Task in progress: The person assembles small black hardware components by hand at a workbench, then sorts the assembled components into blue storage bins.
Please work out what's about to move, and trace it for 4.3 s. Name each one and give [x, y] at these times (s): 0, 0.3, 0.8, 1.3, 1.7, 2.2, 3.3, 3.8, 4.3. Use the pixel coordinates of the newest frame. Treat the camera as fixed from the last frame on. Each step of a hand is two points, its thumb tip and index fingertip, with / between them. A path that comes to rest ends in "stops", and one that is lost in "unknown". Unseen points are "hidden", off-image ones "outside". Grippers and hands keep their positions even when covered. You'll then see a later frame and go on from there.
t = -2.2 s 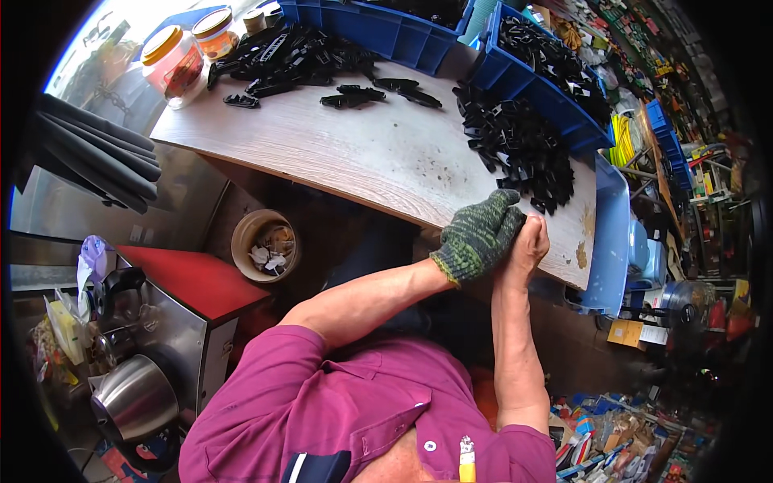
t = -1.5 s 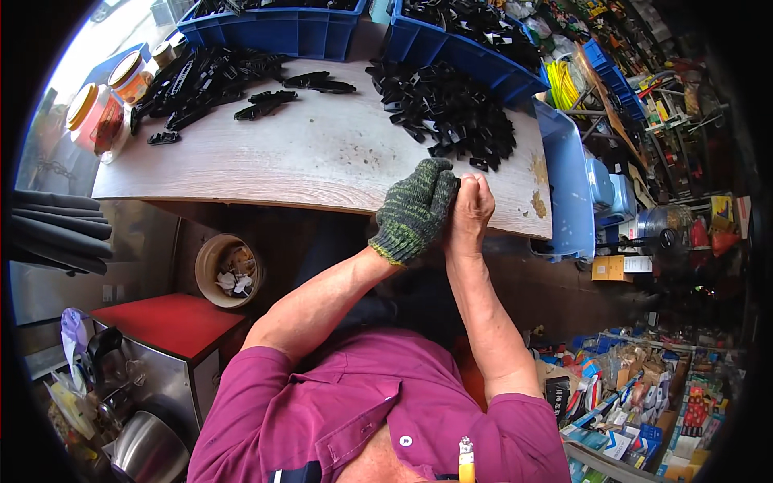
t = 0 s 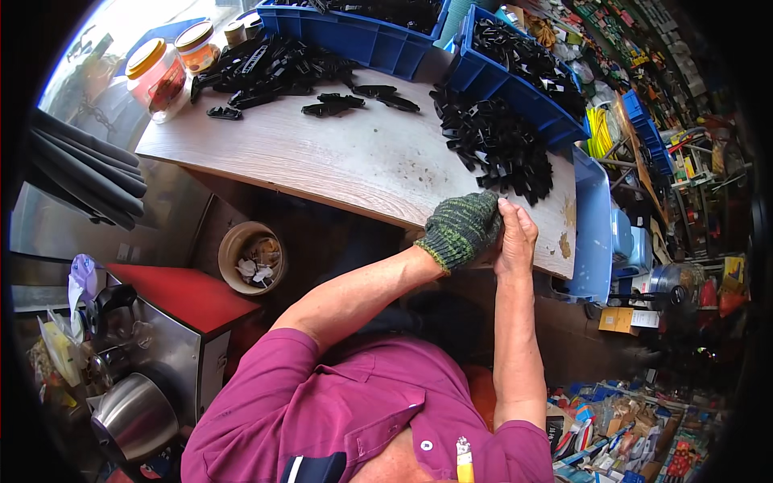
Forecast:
long black plastic piece: [324, 110] [324, 110] [378, 138] [412, 192] [438, 195] [414, 189] [532, 166] hidden hidden
small black plastic clip: hidden hidden [511, 237] [510, 241] [465, 189] [430, 181] hidden hidden hidden
left hand: [500, 218]/[491, 207] [486, 226]/[485, 210] [378, 143]/[365, 142] [416, 191]/[412, 180] [423, 195]/[421, 190] [402, 184]/[405, 185] [367, 194]/[364, 175] [370, 200]/[368, 181] [428, 197]/[430, 178]
right hand: [506, 200]/[501, 204] [501, 204]/[497, 217] [524, 226]/[516, 251] [521, 232]/[506, 250] [482, 180]/[461, 190] [446, 172]/[427, 181] [466, 155]/[471, 159] [445, 160]/[450, 162] [494, 185]/[492, 190]

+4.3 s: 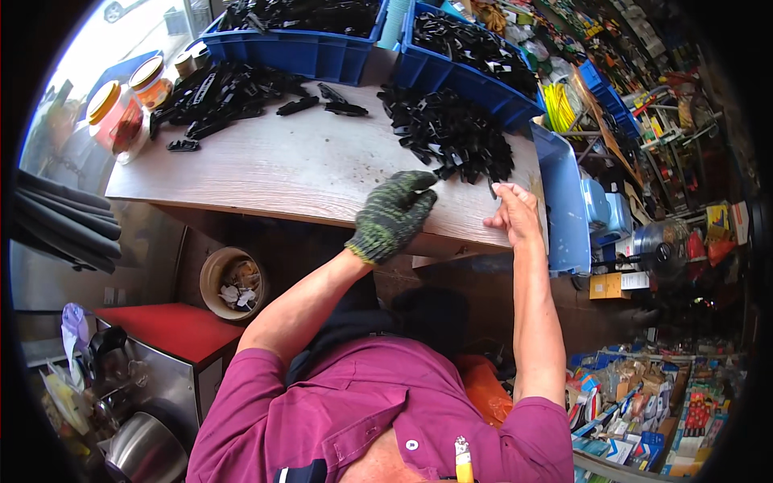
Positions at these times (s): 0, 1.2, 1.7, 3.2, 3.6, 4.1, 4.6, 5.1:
long black plastic piece: [347, 109] [347, 109] [413, 142] [476, 215] [483, 216] [487, 215] [492, 214] hidden
small black plastic clip: [493, 190] [477, 204] [487, 210] [492, 210] [488, 213] hidden hidden hidden
left hand: [430, 197]/[432, 179] [464, 177]/[458, 172] [408, 141]/[403, 137] [453, 214]/[453, 207] [466, 215]/[468, 207] [482, 222]/[484, 205] [477, 218]/[477, 209] [475, 215]/[477, 204]
right hand: [496, 185]/[494, 191] [485, 197]/[475, 212] [500, 201]/[483, 215] [508, 202]/[488, 219] [501, 206]/[487, 222] [500, 211]/[492, 232] [479, 221]/[484, 208] [550, 209]/[545, 206]

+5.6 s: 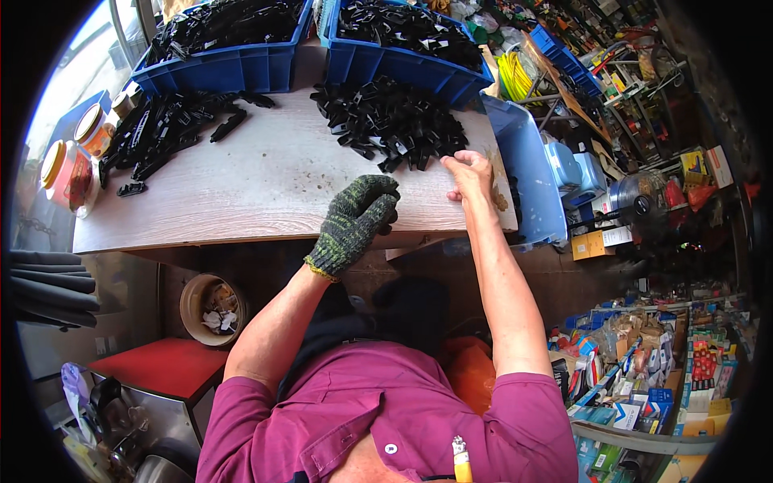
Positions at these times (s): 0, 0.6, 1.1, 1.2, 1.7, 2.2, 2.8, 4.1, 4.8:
long black plastic piece: [227, 126] [227, 126] [227, 126] [227, 126] [237, 125] [246, 125] [406, 199] hidden hidden
small black plastic clip: hidden [430, 173] [419, 178] [416, 179] [404, 185] [407, 186] [418, 185] hidden hidden
left hand: [390, 199]/[392, 187] [420, 196]/[407, 170] [420, 202]/[407, 189] [415, 204]/[404, 189] [231, 119]/[223, 122] [243, 126]/[231, 131] [391, 201]/[390, 192] [364, 204]/[357, 183] [370, 187]/[364, 175]
right hand: [444, 157]/[454, 156] [434, 168]/[436, 174] [418, 172]/[416, 183] [415, 169]/[412, 185] [412, 167]/[408, 188] [416, 170]/[410, 189] [433, 173]/[417, 189] [414, 160]/[420, 169] [409, 161]/[414, 164]

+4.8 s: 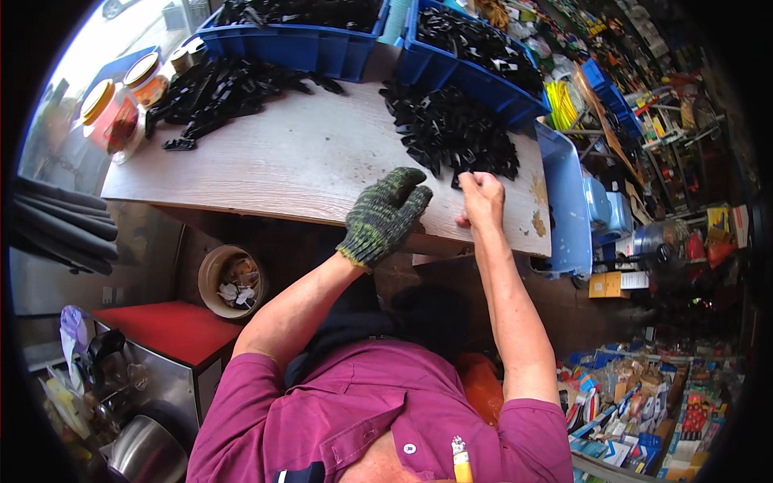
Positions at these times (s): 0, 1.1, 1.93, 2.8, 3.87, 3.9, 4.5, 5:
long black plastic piece: [327, 85] [326, 82] [352, 137] hidden hidden hidden hidden hidden
left hand: [427, 191]/[421, 178] [346, 94]/[331, 80] [352, 139]/[335, 138] [446, 192]/[442, 176] [406, 199]/[402, 179] [407, 198]/[403, 179] [430, 171]/[427, 179] [432, 179]/[431, 171]
right hand: [463, 173]/[465, 177] [461, 175]/[447, 188] [465, 178]/[452, 194] [462, 191]/[454, 204] [431, 174]/[438, 176] [433, 173]/[439, 174] [442, 184]/[441, 188] [447, 171]/[436, 190]

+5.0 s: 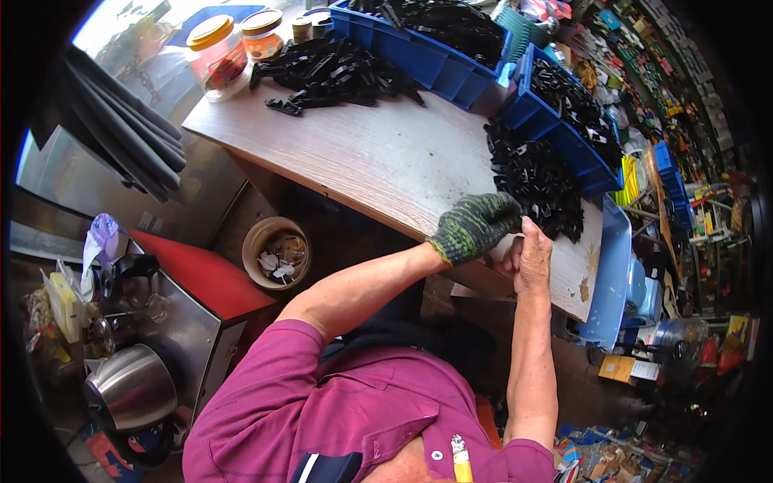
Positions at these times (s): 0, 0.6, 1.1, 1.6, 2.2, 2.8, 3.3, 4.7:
long black plastic piece: [284, 107] [305, 111] [450, 199] [511, 240] [581, 242] hidden hidden hidden
small black plastic clip: hidden hidden hidden hidden hidden hidden [518, 212] [505, 223]
left hand: [513, 222]/[514, 215] [304, 118]/[300, 111] [437, 202]/[438, 190] [500, 230]/[503, 223] [480, 221]/[485, 205] [481, 229]/[484, 209] [503, 231]/[498, 207] [335, 123]/[326, 121]
right hand: [527, 219]/[512, 233] [533, 223]/[522, 246] [535, 228]/[521, 245] [533, 237]/[520, 246] [592, 245]/[580, 253] [510, 204]/[511, 214] [520, 210]/[516, 218] [519, 213]/[508, 232]

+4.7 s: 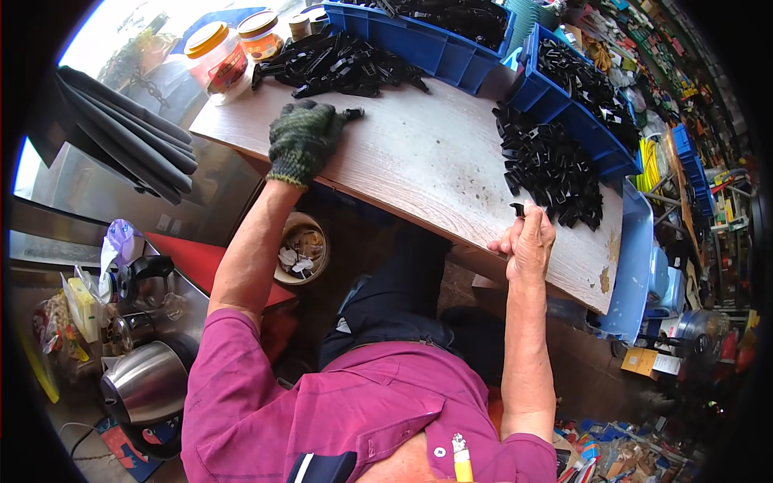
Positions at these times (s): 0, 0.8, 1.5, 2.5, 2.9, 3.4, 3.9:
long black plastic piece: [350, 115] [518, 223] [614, 228] hidden hidden hidden hidden
long black plastic piece: hidden hidden hidden hidden hidden [374, 101] [442, 149]
left hand: [337, 116]/[328, 115] [504, 218]/[507, 207] [505, 221]/[508, 204] [540, 235]/[530, 218] [518, 235]/[519, 219] [368, 100]/[366, 95] [434, 158]/[432, 148]
right hand: [532, 199]/[521, 219] [540, 215]/[524, 220] [626, 231]/[611, 237] [550, 213]/[542, 221] [538, 210]/[527, 223] [549, 211]/[535, 231] [554, 219]/[537, 233]

